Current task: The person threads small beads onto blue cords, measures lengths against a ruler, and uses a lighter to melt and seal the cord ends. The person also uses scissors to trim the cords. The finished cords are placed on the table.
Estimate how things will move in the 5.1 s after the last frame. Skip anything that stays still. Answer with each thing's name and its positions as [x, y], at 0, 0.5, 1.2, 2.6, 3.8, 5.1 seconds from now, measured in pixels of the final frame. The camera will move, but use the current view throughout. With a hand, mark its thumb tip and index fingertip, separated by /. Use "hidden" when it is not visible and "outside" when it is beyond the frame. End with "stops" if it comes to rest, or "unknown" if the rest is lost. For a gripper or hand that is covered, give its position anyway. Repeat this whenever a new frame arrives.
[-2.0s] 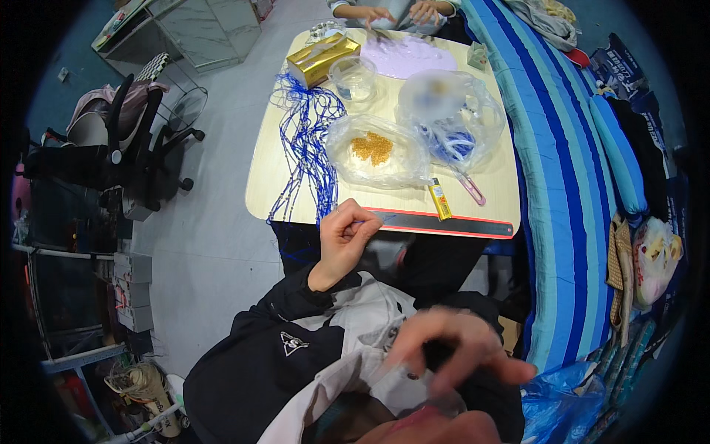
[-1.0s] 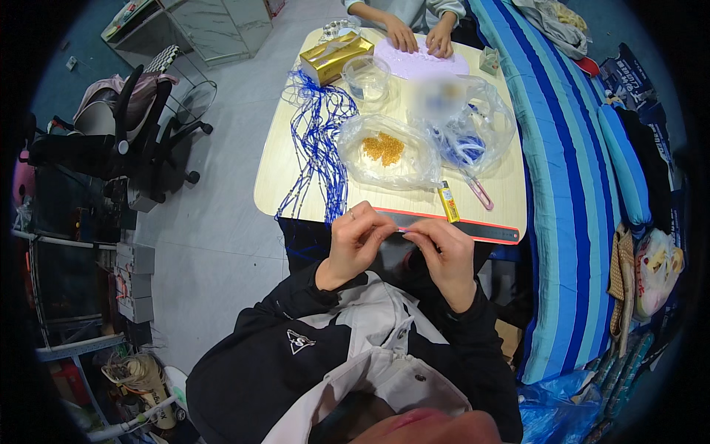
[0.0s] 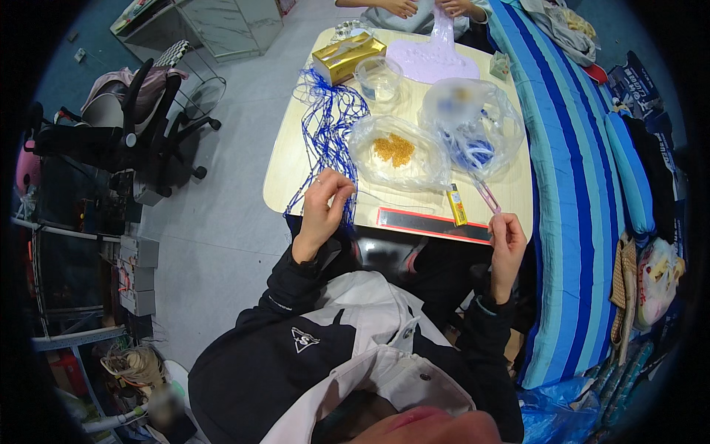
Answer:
blue beaded cord: [408, 204] [380, 209] [427, 223] [419, 239] [420, 244] [420, 234]
left hand: [349, 188]/[349, 189] [363, 201]/[363, 199] [421, 229]/[424, 217] [415, 242]/[410, 239] [405, 239]/[406, 240] [395, 231]/[396, 230]
right hand: [495, 217]/[489, 221] [393, 214]/[391, 219] [435, 221]/[429, 224] [418, 246]/[427, 247] [428, 243]/[432, 241] [438, 241]/[437, 249]

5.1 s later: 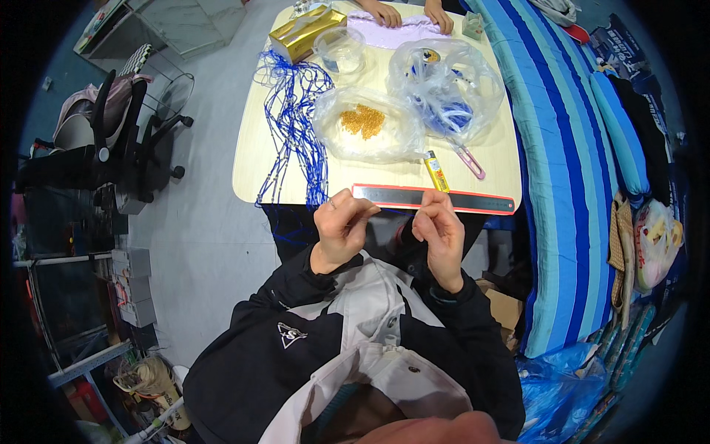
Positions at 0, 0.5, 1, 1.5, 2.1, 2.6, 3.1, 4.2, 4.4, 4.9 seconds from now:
blue beaded cord: [397, 209] [412, 202] [399, 201] [396, 201] [400, 201] [400, 199] [407, 199] [408, 205] [404, 201] [403, 196]
yellow lighter: [436, 173] [436, 173] [436, 173] [436, 173] [436, 173] [436, 173] [436, 173] [433, 206] [424, 211] [421, 206]
left hand: [370, 208]/[371, 208] [371, 203]/[367, 192] [345, 198]/[342, 193] [342, 198]/[341, 193] [336, 197]/[338, 194] [335, 196]/[337, 192] [367, 207]/[373, 192] [402, 199]/[400, 201] [402, 198]/[401, 200] [393, 195]/[393, 195]
right hand: [418, 214]/[418, 223] [467, 209]/[464, 215] [459, 204]/[463, 204] [455, 205]/[460, 204] [468, 205]/[471, 205] [460, 204]/[465, 206] [452, 205]/[456, 203] [449, 188]/[425, 203] [447, 188]/[418, 205] [440, 190]/[414, 221]

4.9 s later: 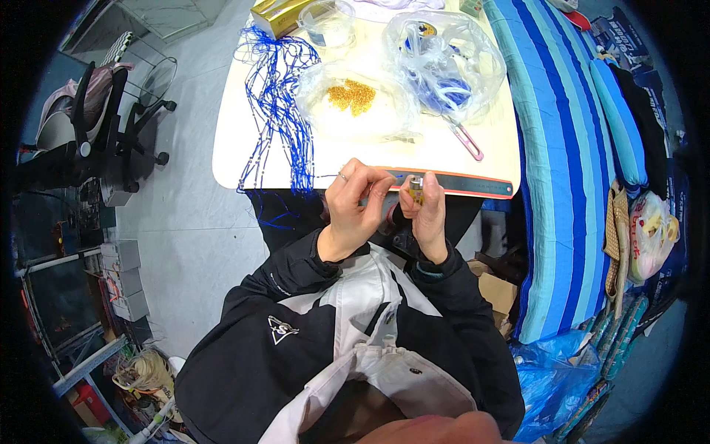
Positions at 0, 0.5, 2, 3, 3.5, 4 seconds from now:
blue beaded cord: [396, 179] [396, 182] [370, 192] [328, 204] [278, 237] [271, 212]
yellow lighter: [416, 190] [408, 189] [434, 154] [428, 158] stops
left hand: [385, 177]/[385, 178] [388, 177]/[386, 180] [367, 189]/[364, 195] [319, 189]/[347, 193] [244, 173]/[256, 189] [260, 198]/[247, 190]
right hand: [437, 173]/[408, 205] [428, 172]/[405, 207] [425, 151]/[436, 141] [339, 199]/[326, 223] [321, 263]/[325, 271] [328, 244]/[324, 231]

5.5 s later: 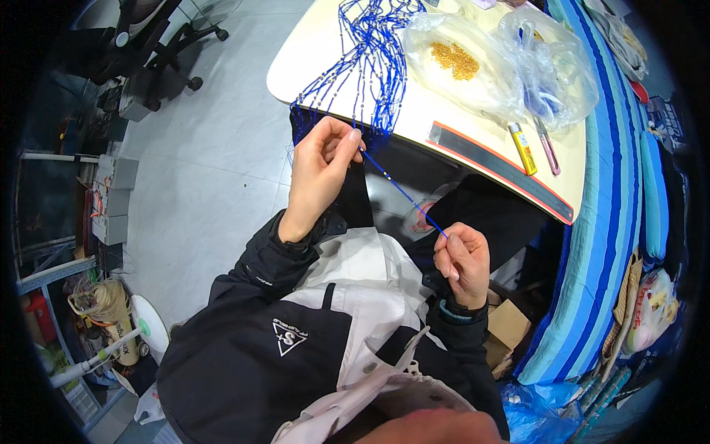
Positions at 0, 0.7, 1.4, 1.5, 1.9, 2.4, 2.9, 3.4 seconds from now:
blue beaded cord: [399, 189] [436, 213] [451, 233] [453, 237] [450, 226] [450, 228] [434, 239] [441, 224]
left hand: [359, 135]/[354, 133] [421, 202]/[419, 196] [440, 224]/[454, 200] [449, 233]/[460, 220] [440, 224]/[438, 224] [444, 230]/[440, 230] [448, 234]/[445, 224] [427, 235]/[436, 227]
right hand: [450, 234]/[438, 246] [467, 230]/[434, 239] [465, 240]/[463, 243] [458, 238]/[458, 242] [463, 230]/[465, 220] [463, 238]/[465, 232] [436, 238]/[432, 227] [450, 238]/[447, 239]

